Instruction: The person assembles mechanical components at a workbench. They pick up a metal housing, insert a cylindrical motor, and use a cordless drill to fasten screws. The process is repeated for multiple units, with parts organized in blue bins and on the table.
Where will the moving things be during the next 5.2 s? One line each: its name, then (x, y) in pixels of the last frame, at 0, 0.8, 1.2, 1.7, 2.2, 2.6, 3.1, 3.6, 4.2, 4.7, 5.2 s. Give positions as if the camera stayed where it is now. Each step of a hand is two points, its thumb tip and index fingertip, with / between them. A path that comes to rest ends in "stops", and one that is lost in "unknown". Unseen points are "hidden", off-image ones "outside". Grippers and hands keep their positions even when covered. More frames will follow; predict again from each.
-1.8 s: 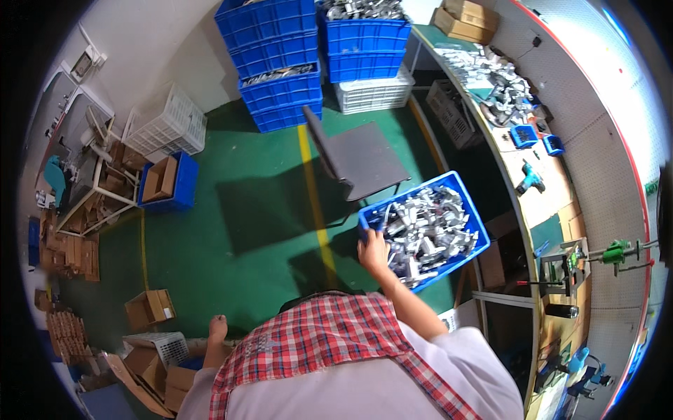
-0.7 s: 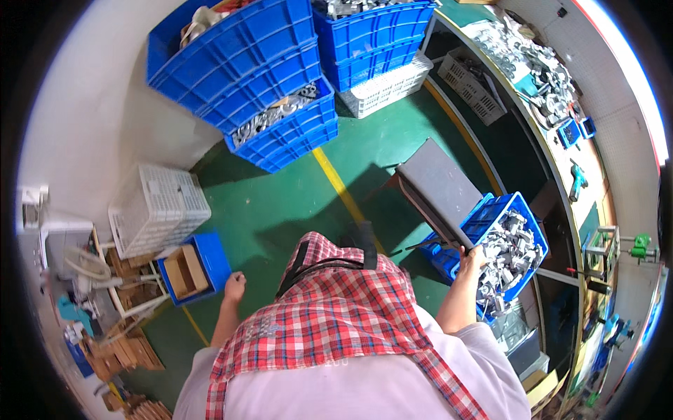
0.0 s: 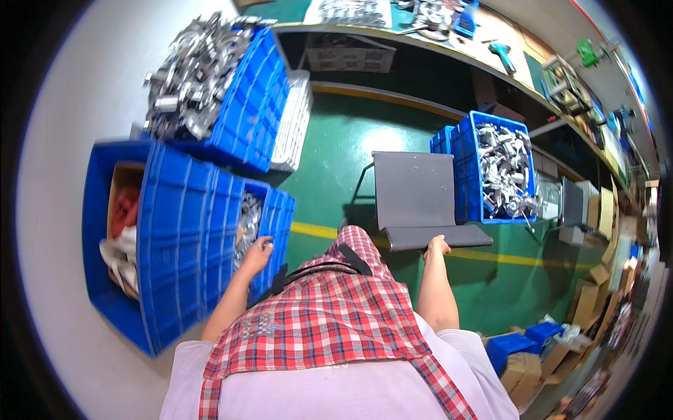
dark gray chair: (417, 204) (419, 203) (420, 207) (420, 204) (422, 190) (424, 189) (423, 189) (435, 168) hidden hidden hidden
left hand: (271, 247)/(270, 240) (281, 145)/(282, 143) (263, 143)/(263, 139) (272, 121)/(274, 120) (278, 110)/(280, 110) (260, 117)/(264, 116) (259, 107)/(262, 105) (295, 85)/(294, 85) (346, 104)/(343, 109) (375, 139)/(371, 145) (371, 142)/(368, 147)
right hand: (441, 234)/(442, 250) (438, 247)/(441, 264) (437, 248)/(440, 265) (436, 244)/(443, 260) (441, 224)/(446, 243) (443, 225)/(444, 242) (443, 229)/(446, 247) (465, 182)/(484, 178) (454, 68)/(453, 61) (461, 67)/(461, 61) (460, 67)/(460, 61)

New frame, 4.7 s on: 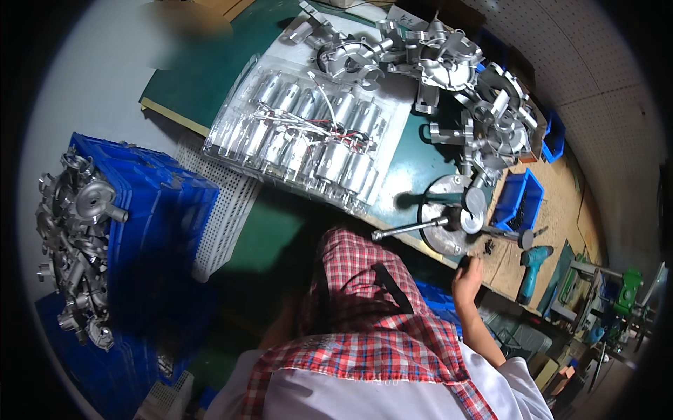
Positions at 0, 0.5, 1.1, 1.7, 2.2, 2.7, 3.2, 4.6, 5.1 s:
round cast metal housing: (444, 63) (444, 63) (444, 63) (444, 63) (445, 51) (485, 76) (381, 268) (384, 309) (366, 253)
silver cylindrical motor: hidden hidden hidden hidden hidden hidden hidden (407, 298) (382, 272)
left hand: (306, 301)/(302, 301) (302, 298)/(299, 297) (283, 271)/(282, 268) (293, 219)/(297, 211) (332, 92)/(326, 84) (335, 92)/(329, 71) (347, 100)/(337, 67) (395, 308)/(401, 282) (367, 274)/(383, 256)
right hand: (462, 268)/(468, 262) (461, 267)/(466, 262) (459, 263)/(462, 260) (473, 273)/(473, 272) (431, 39)/(460, 28) (514, 67)/(552, 50) (387, 292)/(382, 276) (401, 319)/(426, 292) (380, 287)/(397, 272)

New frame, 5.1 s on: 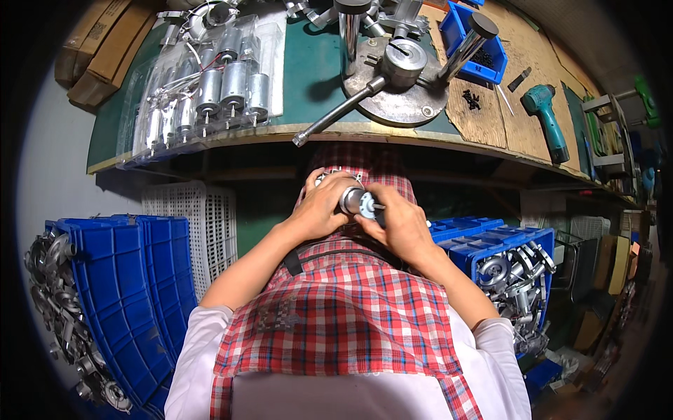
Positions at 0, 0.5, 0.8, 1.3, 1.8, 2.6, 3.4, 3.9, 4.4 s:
round cast metal housing: (332, 191) (335, 230) (355, 220) (363, 185) (348, 191) (348, 182) (355, 187) (351, 182) (346, 171)
silver cylindrical motor: (359, 202) (339, 196) (364, 192) (364, 185) (350, 191) (349, 182) (358, 188) (352, 182) hidden
small black screw: hidden hidden hidden hidden hidden (445, 141) (374, 178) (360, 175) hidden
left hand: (348, 217)/(354, 185) (345, 201)/(335, 155) (365, 205)/(355, 148) (367, 186)/(365, 152) (360, 184)/(353, 150) (363, 184)/(357, 147) (363, 190)/(358, 163) (359, 179)/(349, 153) (358, 183)/(343, 157)
right hand: (361, 219)/(370, 186) (346, 218)/(357, 187) (355, 200)/(380, 187) (377, 187)/(363, 180) (361, 196)/(357, 183) (449, 140)/(454, 136) (381, 179)/(402, 164) (466, 89)/(473, 92) (359, 170)/(365, 162)

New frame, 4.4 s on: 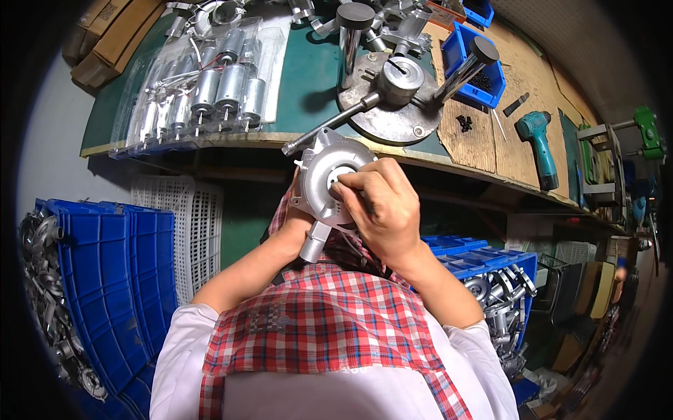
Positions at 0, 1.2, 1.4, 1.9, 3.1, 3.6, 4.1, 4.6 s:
teal cordless drill: (537, 140) (537, 140) (537, 140) (537, 140) (395, 245) (393, 238) (388, 240) (385, 238)
round cast metal housing: (333, 183) (334, 188) (335, 188) (334, 192) (289, 214) (292, 217) stops
small black screw: hidden (343, 180) (346, 178) hidden (297, 210) (300, 214) (302, 211) (305, 210)
small black screw: (333, 183) (325, 188) (329, 187) hidden (285, 210) (289, 212) (292, 211) (294, 210)
small black screw: hidden (414, 159) (347, 196) (342, 203) (292, 221) (294, 223) stops
left hand: (345, 196)/(332, 169) (344, 198)/(335, 172) (341, 203)/(332, 176) (344, 207)/(335, 178) (282, 207)/(281, 195) (284, 210)/(283, 191) (289, 215)/(286, 192) (290, 213)/(288, 193)
right hand: (346, 185)/(352, 179) (406, 169)/(407, 163) (355, 200)/(357, 195) (353, 205)/(367, 197) (383, 274)/(383, 258) (379, 265)/(379, 250) (376, 264)/(376, 245) (372, 266)/(370, 247)

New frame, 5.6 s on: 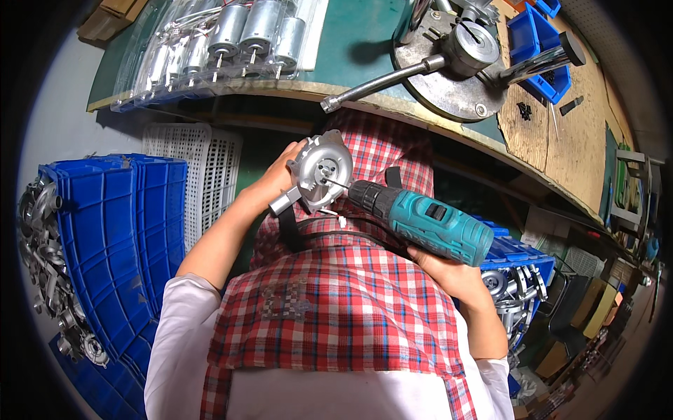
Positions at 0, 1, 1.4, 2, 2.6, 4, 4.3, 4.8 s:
teal cordless drill: (429, 223) (417, 228) (522, 250) (601, 161) (589, 149) (591, 154) (591, 154) (575, 141)
round cast metal housing: (323, 172) (325, 173) (333, 180) (575, 24) (567, 33) (564, 26) (552, 18) (561, 20)
steel fixture lever: (381, 84) (381, 84) (381, 84) hidden hidden (479, 130) (510, 144) (526, 136)
left hand: (316, 170)/(315, 147) (317, 171)/(317, 149) (321, 168)/(325, 148) (488, 24)/outside (475, 35)/(470, 7) (489, 55)/(481, 28) (482, 53)/(476, 25) (452, 62)/(431, 30)
right hand: (410, 253)/(412, 233) (405, 253)/(411, 214) (480, 279)/(500, 236) (578, 175)/(603, 163) (585, 151)/(603, 140) (462, 168)/(465, 154) (525, 166)/(536, 149) (567, 156)/(583, 143)

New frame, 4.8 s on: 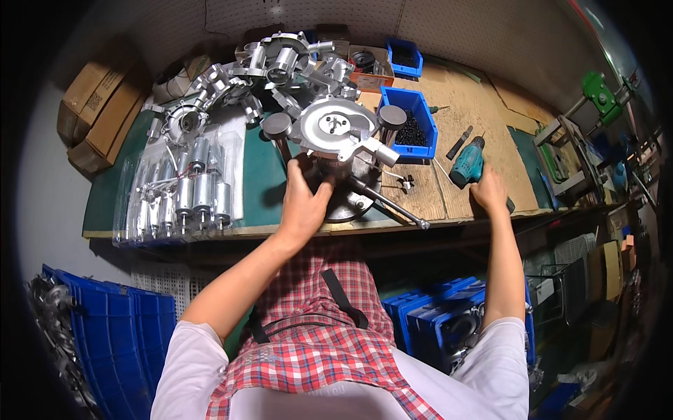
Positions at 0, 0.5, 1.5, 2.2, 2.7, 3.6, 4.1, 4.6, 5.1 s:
teal cordless drill: (472, 167) (455, 18) (353, 11) (338, 20) (332, 25) (361, 11) (366, 12) (398, 26) (398, 7)
left hand: (326, 179)/(307, 160) (409, 91)/(405, 19) (381, 57)/(338, 44) (365, 63)/(346, 38) (362, 62)/(341, 40) (390, 44)/(374, 26) (385, 65)/(371, 38) (386, 110)/(379, 91) (392, 85)/(379, 55)
right hand: (476, 183)/(486, 161) (464, 79)/(462, 59) (396, 38)/outside (386, 20)/outside (379, 18)/outside (407, 8)/outside (403, 24)/outside (419, 99)/(434, 57) (417, 69)/(432, 25)

